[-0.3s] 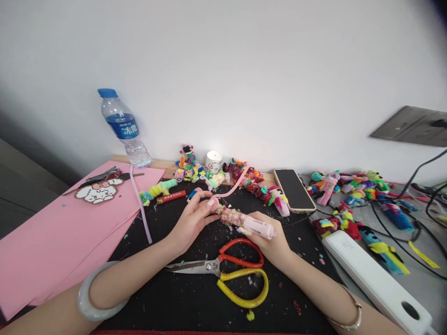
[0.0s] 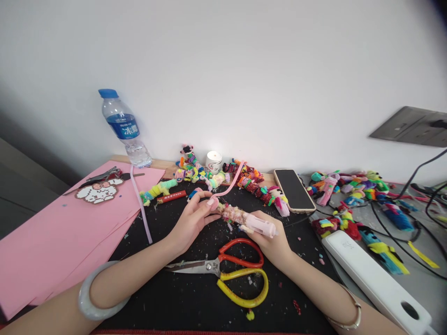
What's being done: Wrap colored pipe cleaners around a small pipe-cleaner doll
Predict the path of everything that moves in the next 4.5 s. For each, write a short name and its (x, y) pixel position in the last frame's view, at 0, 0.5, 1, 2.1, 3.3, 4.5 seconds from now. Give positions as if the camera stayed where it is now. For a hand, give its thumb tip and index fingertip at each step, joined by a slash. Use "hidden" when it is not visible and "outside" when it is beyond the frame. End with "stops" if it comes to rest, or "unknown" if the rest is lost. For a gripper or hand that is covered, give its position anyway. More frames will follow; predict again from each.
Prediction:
small doll with pink pipe cleaner: (215, 205) (215, 204) (215, 204) (214, 203) (229, 227) (227, 226)
left hand: (214, 201)/(213, 198) (214, 201)/(213, 198) (215, 202)/(214, 198) (213, 199)/(211, 197) (229, 228)/(230, 215) (226, 230)/(228, 213)
right hand: (244, 227)/(248, 228) (245, 225)/(248, 227) (245, 225)/(250, 229) (244, 229)/(243, 226) (252, 221)/(250, 229) (248, 222)/(247, 232)

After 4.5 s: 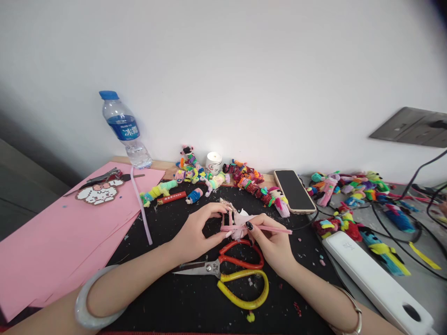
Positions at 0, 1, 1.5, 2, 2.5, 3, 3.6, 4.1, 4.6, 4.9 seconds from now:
small doll with pink pipe cleaner: (227, 227) (227, 230) (227, 230) (227, 230) (227, 224) (228, 223) (231, 229) (232, 234) (232, 236) (230, 229)
left hand: (225, 231)/(228, 214) (229, 234)/(229, 215) (230, 234)/(229, 216) (232, 232)/(229, 218) (229, 221)/(224, 212) (229, 220)/(226, 212) (235, 227)/(230, 219) (239, 232)/(235, 224) (239, 234)/(235, 226) (235, 229)/(235, 222)
right hand: (248, 223)/(247, 233) (248, 231)/(252, 249) (247, 235)/(252, 252) (244, 241)/(247, 254) (249, 244)/(243, 252) (244, 248)/(243, 261) (239, 256)/(240, 270) (236, 257)/(234, 268) (235, 257)/(234, 269) (240, 254)/(243, 271)

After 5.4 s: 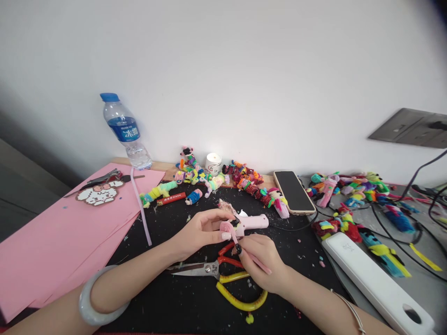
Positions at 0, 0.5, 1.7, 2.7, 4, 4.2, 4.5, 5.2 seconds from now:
small doll with pink pipe cleaner: (228, 229) (227, 231) (231, 234) (230, 231) (212, 204) (212, 204) (214, 206) (216, 215)
left hand: (230, 236)/(234, 219) (228, 238)/(231, 217) (236, 239)/(235, 229) (234, 236)/(232, 224) (211, 202)/(207, 196) (210, 202)/(208, 196) (212, 204)/(209, 198) (216, 210)/(215, 207)
right hand: (243, 249)/(251, 265) (242, 249)/(253, 262) (237, 254)/(239, 269) (243, 248)/(241, 255) (249, 228)/(243, 211) (248, 224)/(244, 215) (247, 227)/(245, 223) (246, 230)/(248, 231)

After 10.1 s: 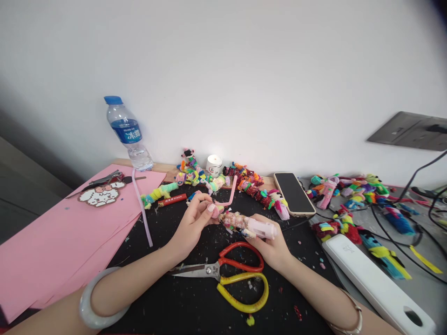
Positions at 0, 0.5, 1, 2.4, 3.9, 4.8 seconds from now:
right hand: (245, 233)/(252, 236) (244, 233)/(253, 237) (245, 233)/(249, 234) (246, 234)/(244, 231) stops

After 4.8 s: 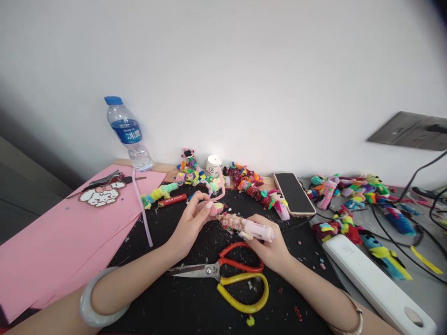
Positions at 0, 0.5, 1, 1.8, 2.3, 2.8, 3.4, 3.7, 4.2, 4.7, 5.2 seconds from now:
pink hot glue gun: (247, 226) (249, 224) (247, 227) (247, 227) (249, 223) (249, 222) (246, 228) (245, 235) (249, 227) (251, 220) (253, 215)
right hand: (244, 234)/(245, 232) (245, 233)/(247, 233) (243, 235)/(245, 233) (244, 235)/(245, 233) (245, 232)/(248, 233) (245, 231)/(249, 234) (244, 235)/(245, 234) (241, 241)/(244, 236) (245, 234)/(245, 230) (247, 228)/(247, 228) (249, 224)/(247, 219)

